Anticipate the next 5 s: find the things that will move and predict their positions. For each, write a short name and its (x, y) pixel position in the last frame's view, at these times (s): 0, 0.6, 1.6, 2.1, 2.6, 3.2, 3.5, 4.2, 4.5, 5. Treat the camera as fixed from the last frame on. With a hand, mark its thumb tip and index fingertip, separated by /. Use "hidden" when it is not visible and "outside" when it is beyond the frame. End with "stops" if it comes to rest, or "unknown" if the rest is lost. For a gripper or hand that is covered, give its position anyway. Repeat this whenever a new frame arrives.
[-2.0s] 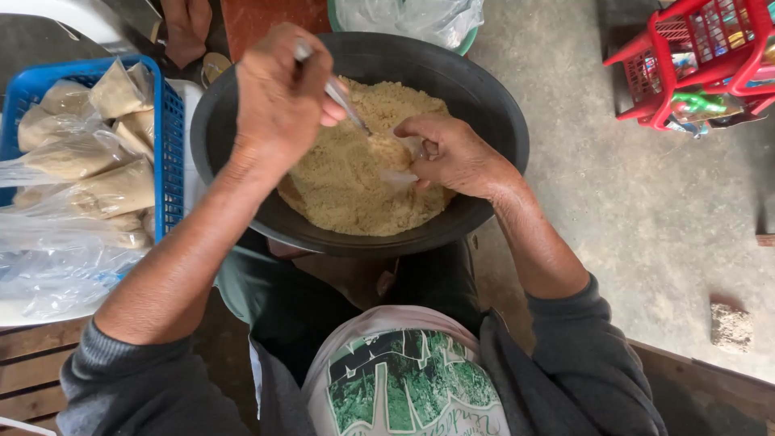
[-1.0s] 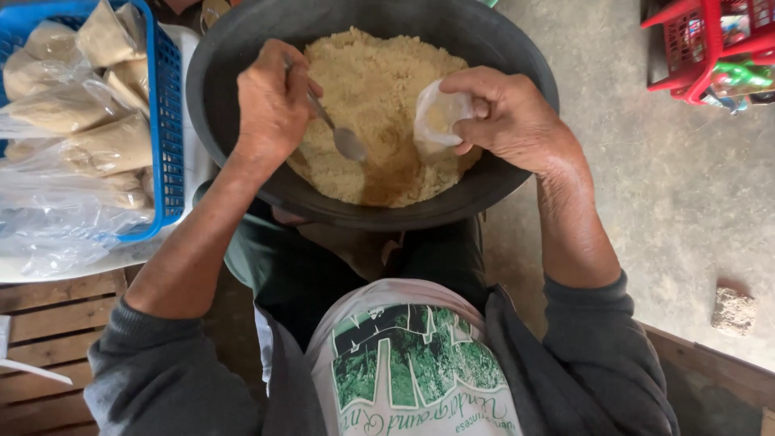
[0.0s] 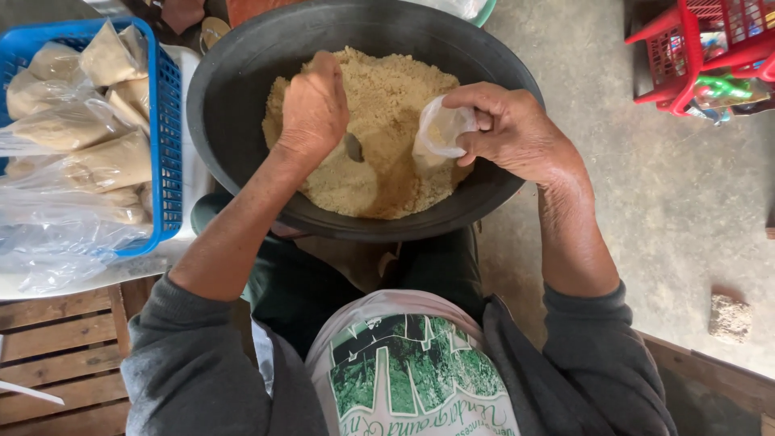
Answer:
metal spoon: (349, 138) (343, 88) (328, 103) (361, 84) (339, 116) (323, 140) (349, 148) (346, 120) (336, 120) (341, 80)
clear plastic bag with tan powder: (442, 138) (445, 137) (433, 140) (416, 145) (429, 154) (430, 138) (432, 138) (435, 140) (436, 138) (428, 140)
left hand: (330, 75)/(330, 84) (326, 55)/(329, 55) (292, 53)/(293, 56) (331, 20)/(340, 32) (421, 125)/(433, 137) (305, 79)/(304, 88) (335, 92)/(332, 105) (329, 95)/(327, 99) (302, 81)/(304, 85) (293, 7)/(297, 22)
right hand: (458, 146)/(440, 106) (459, 145)/(444, 107) (445, 146)/(429, 110) (429, 146)/(408, 113) (413, 144)/(400, 122) (445, 140)/(425, 109) (446, 142)/(427, 111) (454, 142)/(430, 109) (456, 141)/(429, 106) (441, 145)/(420, 110)

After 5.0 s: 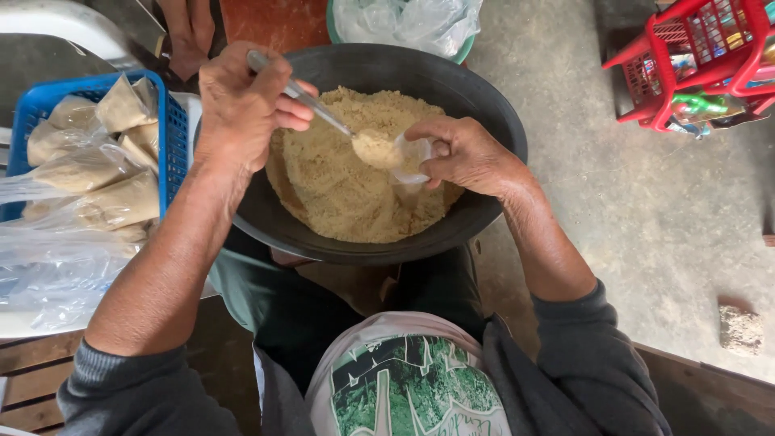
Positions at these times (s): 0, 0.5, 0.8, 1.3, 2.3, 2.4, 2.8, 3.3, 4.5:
metal spoon: (329, 117) (367, 130) (397, 140) (314, 117) (324, 132) (325, 122) (375, 122) (409, 147) (348, 139)
clear plastic bag with tan powder: (412, 166) (417, 176) (409, 165) (415, 165) (419, 167) (417, 166) (408, 169) (417, 168) (431, 158)
left hand: (284, 59)/(289, 71) (407, 153)/(416, 156) (392, 125)/(394, 141) (276, 97)/(275, 99) (287, 91)/(289, 93) (282, 73)/(285, 78) (358, 68)/(366, 71) (369, 138)/(413, 141) (329, 116)/(334, 116)
right hand: (424, 170)/(403, 140) (417, 170)/(406, 165) (420, 168)/(397, 137) (430, 167)/(411, 138) (431, 170)/(411, 140) (431, 169)/(409, 139) (425, 169)/(399, 143) (429, 167)/(398, 131) (442, 162)/(427, 131)

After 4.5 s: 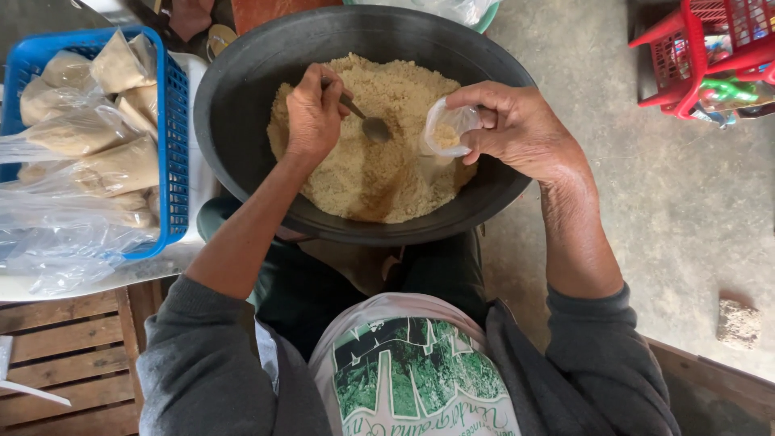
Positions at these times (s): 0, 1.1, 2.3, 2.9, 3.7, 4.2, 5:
metal spoon: (357, 111) (329, 95) (336, 67) (356, 129) (351, 131) (353, 83) (375, 73)
clear plastic bag with tan powder: (447, 137) (431, 145) (433, 142) (442, 141) (442, 143) (433, 144) (435, 138)
left hand: (338, 85)/(343, 85) (290, 37)/(296, 44) (296, 12)/(298, 27) (342, 86)/(344, 100) (318, 94)/(321, 98) (314, 6)/(320, 20) (358, 59)/(365, 57)
right hand: (459, 142)/(445, 106) (444, 147)/(424, 117) (446, 144)/(425, 115) (457, 143)/(440, 111) (465, 148)/(443, 110) (444, 148)/(423, 116) (450, 142)/(429, 112)

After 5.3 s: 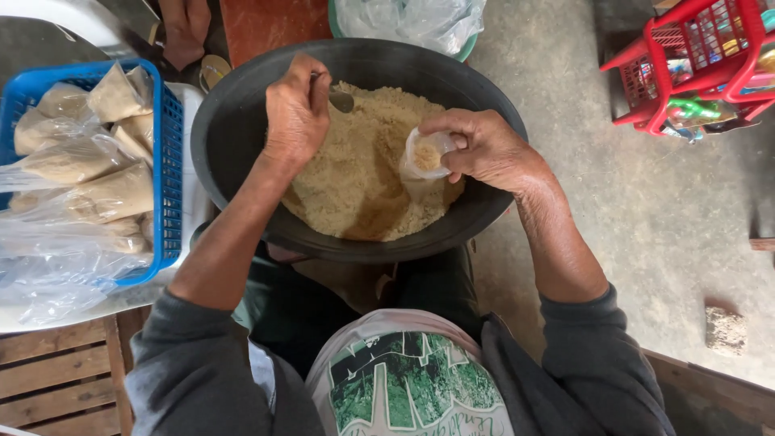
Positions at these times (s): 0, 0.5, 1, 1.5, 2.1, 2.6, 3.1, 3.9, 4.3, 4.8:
metal spoon: (329, 92) (326, 111) (337, 144) (354, 103) (359, 91) (316, 115) (311, 99) (311, 99) (311, 99) hidden
clear plastic bag with tan powder: (425, 160) (426, 160) (424, 160) (412, 162) (417, 153) (416, 149) (398, 155) (388, 152) (398, 162) (388, 146)
left hand: (324, 73)/(321, 82) (307, 84)/(311, 92) (305, 110)/(312, 114) (323, 34)/(339, 55) (345, 68)/(357, 78) (311, 108)/(302, 93) (383, 121)/(377, 140) (380, 126)/(368, 131) (393, 140)/(370, 138) (358, 123)/(346, 121)
right hand: (446, 162)/(416, 133) (445, 163)/(418, 133) (445, 166)/(415, 133) (429, 163)/(404, 130) (434, 158)/(408, 128) (441, 152)/(403, 121) (427, 151)/(384, 118) (396, 145)/(397, 134) (422, 122)/(422, 109) (409, 117)/(391, 105)

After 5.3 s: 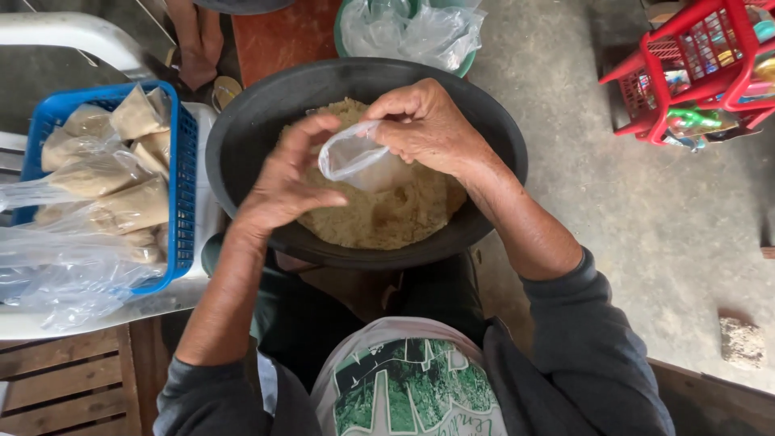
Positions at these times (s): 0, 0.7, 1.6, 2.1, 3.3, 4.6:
clear plastic bag with tan powder: (366, 163) (337, 157) (330, 144) (327, 143) (311, 151) (324, 153)
left hand: (346, 201)/(337, 123) (326, 121)/(378, 131) (307, 102)/(337, 111) (310, 110)/(340, 113) (266, 106)/(295, 134) (318, 108)/(343, 137)
right hand: (362, 127)/(356, 137) (392, 214)/(373, 157) (374, 177)/(367, 163) (375, 135)/(355, 149) (344, 167)/(341, 151) (345, 158)/(339, 151)

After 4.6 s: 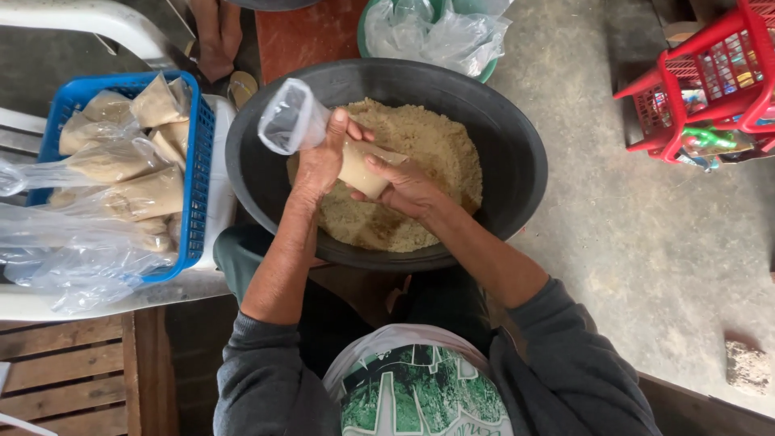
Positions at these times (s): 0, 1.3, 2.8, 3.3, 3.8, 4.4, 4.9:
clear plastic bag with tan powder: (343, 151) (362, 172) (361, 167) (377, 147) (373, 174) (347, 162) (353, 164)
left hand: (340, 106)/(362, 136) (418, 188)/(417, 165) (376, 143)/(393, 158) (416, 187)/(411, 145) (397, 166)/(399, 154) (332, 110)/(377, 130) (344, 115)/(377, 142)
right hand: (363, 157)/(356, 150) (292, 184)/(295, 182) (370, 186)/(375, 133) (345, 160)/(348, 175) (339, 172)/(327, 180) (364, 204)/(361, 174) (365, 193)/(366, 172)

